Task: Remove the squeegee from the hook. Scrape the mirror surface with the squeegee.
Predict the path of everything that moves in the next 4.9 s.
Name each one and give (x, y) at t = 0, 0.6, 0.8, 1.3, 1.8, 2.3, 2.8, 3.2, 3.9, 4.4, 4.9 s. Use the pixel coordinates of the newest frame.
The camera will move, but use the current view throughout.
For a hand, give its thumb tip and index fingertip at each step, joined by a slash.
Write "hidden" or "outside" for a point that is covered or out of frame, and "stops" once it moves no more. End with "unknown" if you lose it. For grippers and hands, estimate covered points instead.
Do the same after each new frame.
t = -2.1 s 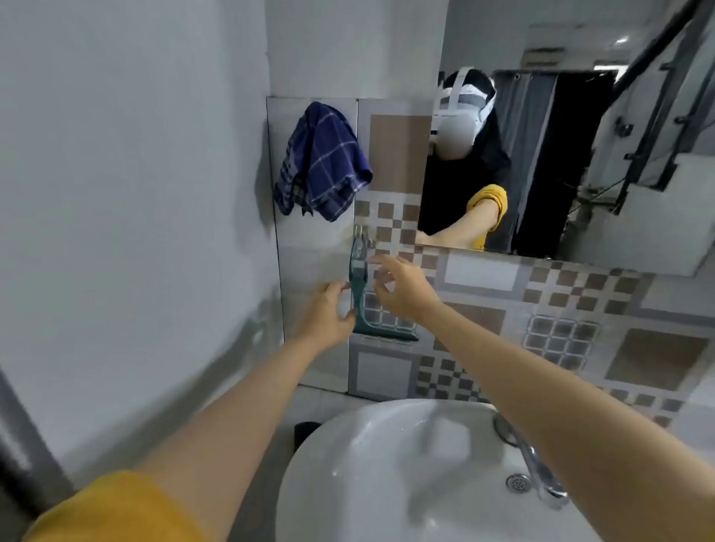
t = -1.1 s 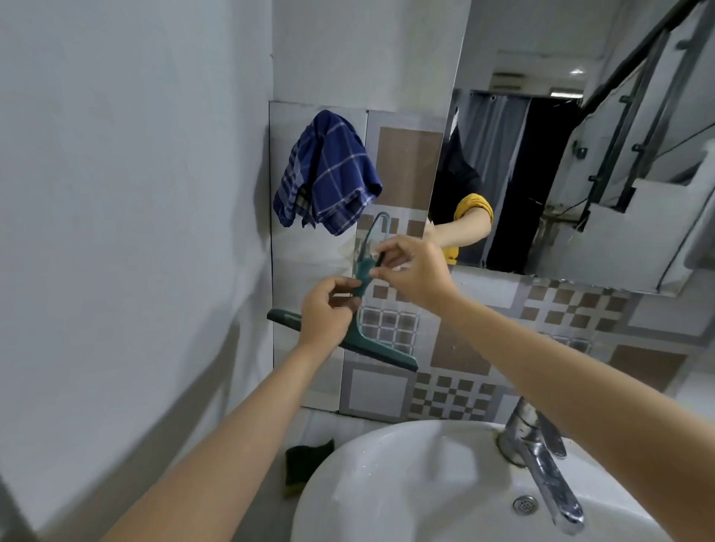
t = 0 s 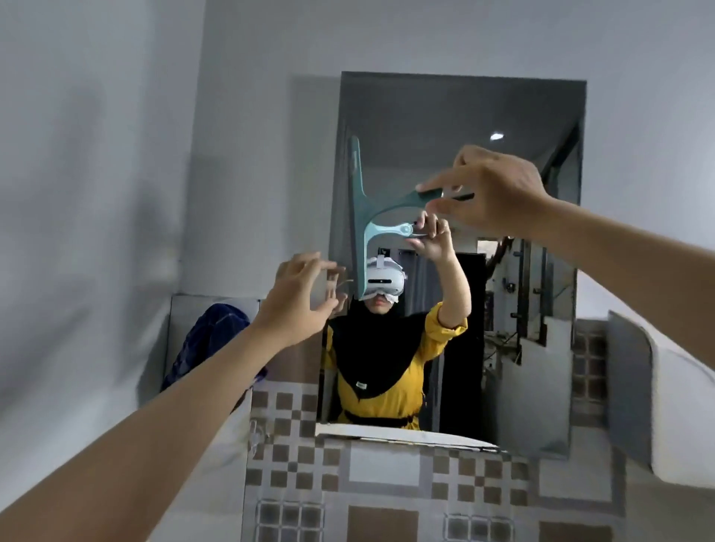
teal squeegee: (382, 206) (359, 127) (363, 127) (473, 122) (569, 142) (507, 177) (372, 184) (363, 196) (474, 203) (523, 219) (513, 240)
left hand: (336, 302)/(333, 267) (329, 300)/(329, 236) (330, 302)/(333, 237) (335, 312)/(333, 237) (333, 310)/(331, 236) (334, 311)/(329, 237) (333, 311)/(325, 236) (331, 334)/(329, 268) stops
right hand: (426, 204)/(417, 183) (394, 115)/(389, 100) (398, 118)/(393, 104) (513, 127)/(512, 114) (592, 168)/(604, 166) (494, 185)/(510, 192) (351, 198)/(369, 201) (371, 224)/(387, 219) (505, 237)/(512, 215) (551, 255)/(563, 242) (509, 268)/(521, 269)

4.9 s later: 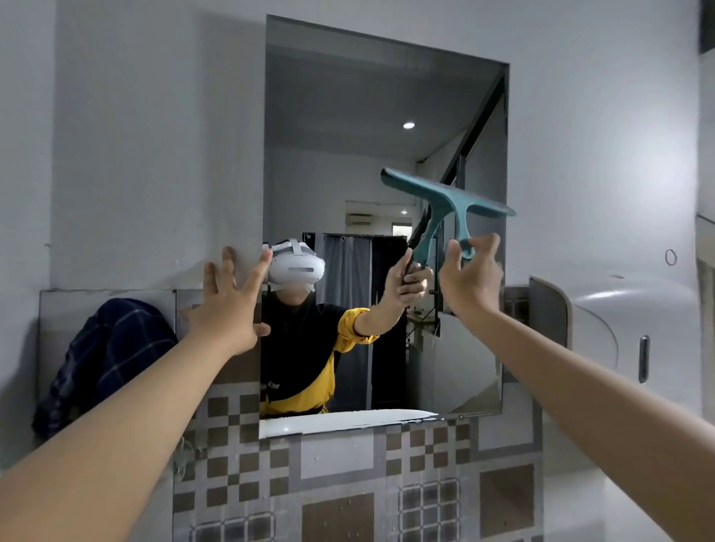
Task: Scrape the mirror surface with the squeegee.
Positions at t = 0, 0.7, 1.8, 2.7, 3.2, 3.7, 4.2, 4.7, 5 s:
teal squeegee: (460, 211) (313, 210) (427, 241) (456, 273) (347, 275) (313, 286) (367, 283) (474, 297) (473, 314)
left hand: (266, 323)/(265, 245) (274, 359)/(258, 281) (275, 381)/(261, 289) (274, 374)/(259, 287) (273, 382)/(257, 293) (270, 394)/(259, 323) (270, 400)/(258, 324) stops
right hand: (456, 239)/(466, 241) (287, 236)/(310, 242) (455, 285)/(463, 266) (441, 297)/(455, 304) (316, 298)/(335, 305) (309, 333)/(328, 326) (393, 327)/(401, 308) (494, 341)/(504, 328) (480, 360)/(494, 356)

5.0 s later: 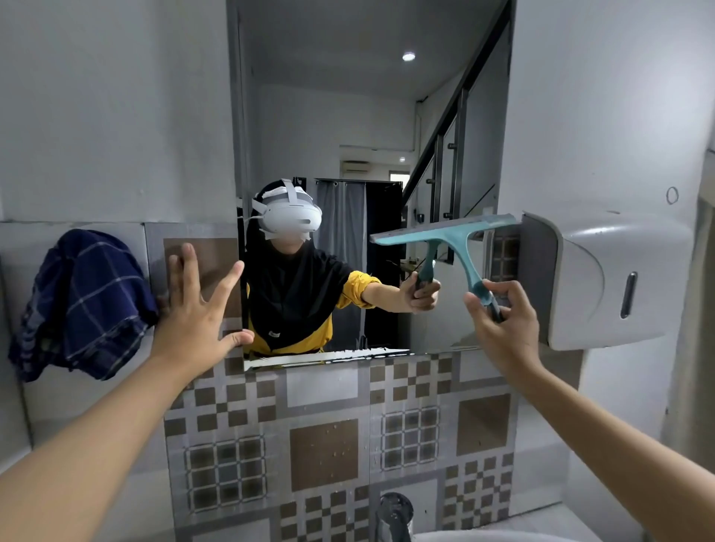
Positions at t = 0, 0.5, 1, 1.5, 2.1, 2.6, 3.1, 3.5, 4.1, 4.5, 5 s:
teal squeegee: (460, 248) (426, 255) (308, 252) (303, 266) (387, 271) (447, 278) (456, 307) (434, 322) (386, 333) (290, 313) (310, 337)
left hand: (252, 339)/(233, 262) (252, 335)/(233, 259) (249, 345)/(235, 275) (256, 366)/(237, 297) (254, 370)/(239, 302) (253, 369)/(237, 301) (249, 363)/(232, 296) (240, 368)/(223, 301) (253, 368)/(237, 301) (232, 375)/(224, 303) (233, 375)/(217, 302)
right hand: (464, 295)/(478, 290) (403, 281)/(417, 286) (281, 297)/(300, 298) (317, 327)/(332, 311) (418, 319)/(426, 297) (471, 328)/(480, 312) (461, 357)/(472, 352) (420, 361)/(431, 363) (358, 349)/(368, 360) (254, 349)/(271, 352) (298, 404)/(313, 398)

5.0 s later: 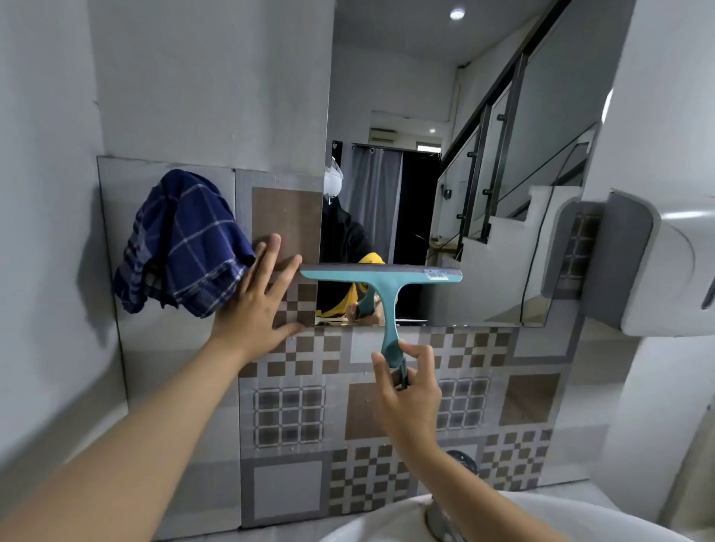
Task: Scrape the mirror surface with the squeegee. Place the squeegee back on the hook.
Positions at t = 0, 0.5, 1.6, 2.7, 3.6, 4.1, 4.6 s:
teal squeegee: (389, 297) (390, 312) (423, 341) (450, 357) (292, 396) (226, 416) (234, 438)
left hand: (304, 327)/(294, 255) (303, 328)/(294, 255) (303, 327)/(293, 256) (352, 315)/(336, 260) (318, 376)/(328, 345) (239, 383)/(227, 360) (240, 407)/(230, 390)
right hand: (374, 360)/(391, 355) (379, 375)/(395, 370) (441, 401)/(455, 385) (485, 420)/(496, 404) (374, 308)/(377, 264) (247, 320)/(255, 293) (241, 354)/(248, 325)

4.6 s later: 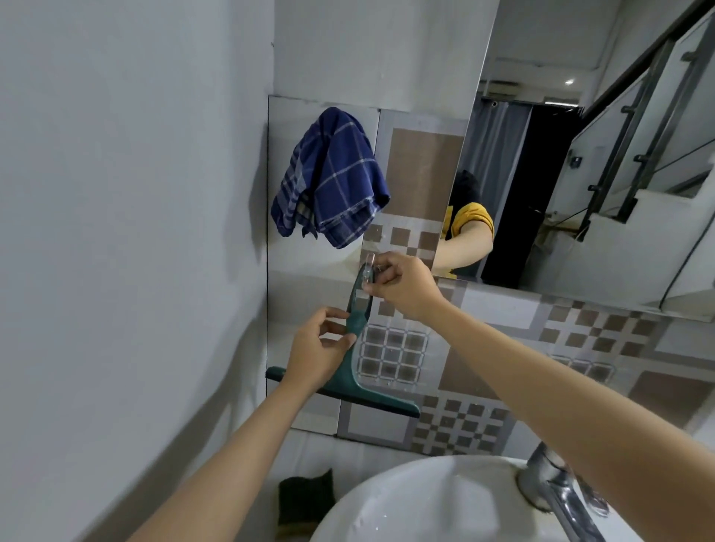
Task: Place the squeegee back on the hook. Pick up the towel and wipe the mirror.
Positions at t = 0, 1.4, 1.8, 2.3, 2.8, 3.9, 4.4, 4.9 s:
teal squeegee: (345, 360) (375, 282) stops
blue plaid towel: (330, 179) (413, 187) (496, 274) (600, 269) outside outside outside outside
left hand: (358, 333)/(352, 316) (380, 178)/(372, 163) (454, 207)/(457, 202) (607, 205)/(680, 173) outside (544, 123)/outside (513, 143)/outside (505, 145)/outside
right hand: (362, 289)/(369, 265) (381, 117)/(365, 101) (506, 209)/(473, 183) (672, 284)/(680, 214) outside outside outside outside

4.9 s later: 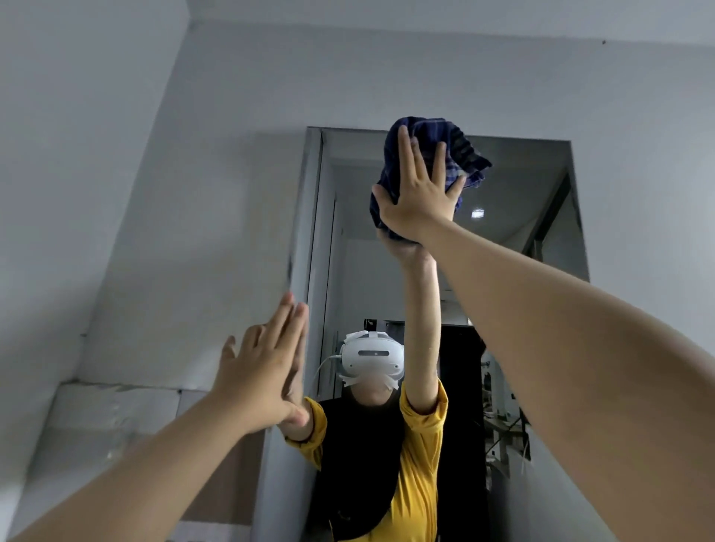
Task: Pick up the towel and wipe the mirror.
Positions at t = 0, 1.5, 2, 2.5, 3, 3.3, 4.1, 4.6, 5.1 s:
blue plaid towel: (425, 173) (560, 275) (424, 266) (321, 276) (435, 304) (531, 313) (457, 377) (317, 335) (413, 385)
left hand: (313, 419)/(299, 295) (316, 420)/(305, 297) (306, 409)/(301, 302) (283, 463)/(279, 349) (284, 464)/(279, 347) (283, 462)/(279, 346) (288, 527)/(269, 418) outside/(263, 437) outside/(264, 439)
right hand: (377, 183)/(405, 127) (504, 289)/(544, 239) (369, 291)/(391, 237) (292, 326)/(283, 269) (406, 362)/(403, 296) (488, 363)/(502, 293) (383, 400)/(426, 350) (270, 395)/(271, 335) (385, 455)/(373, 394)

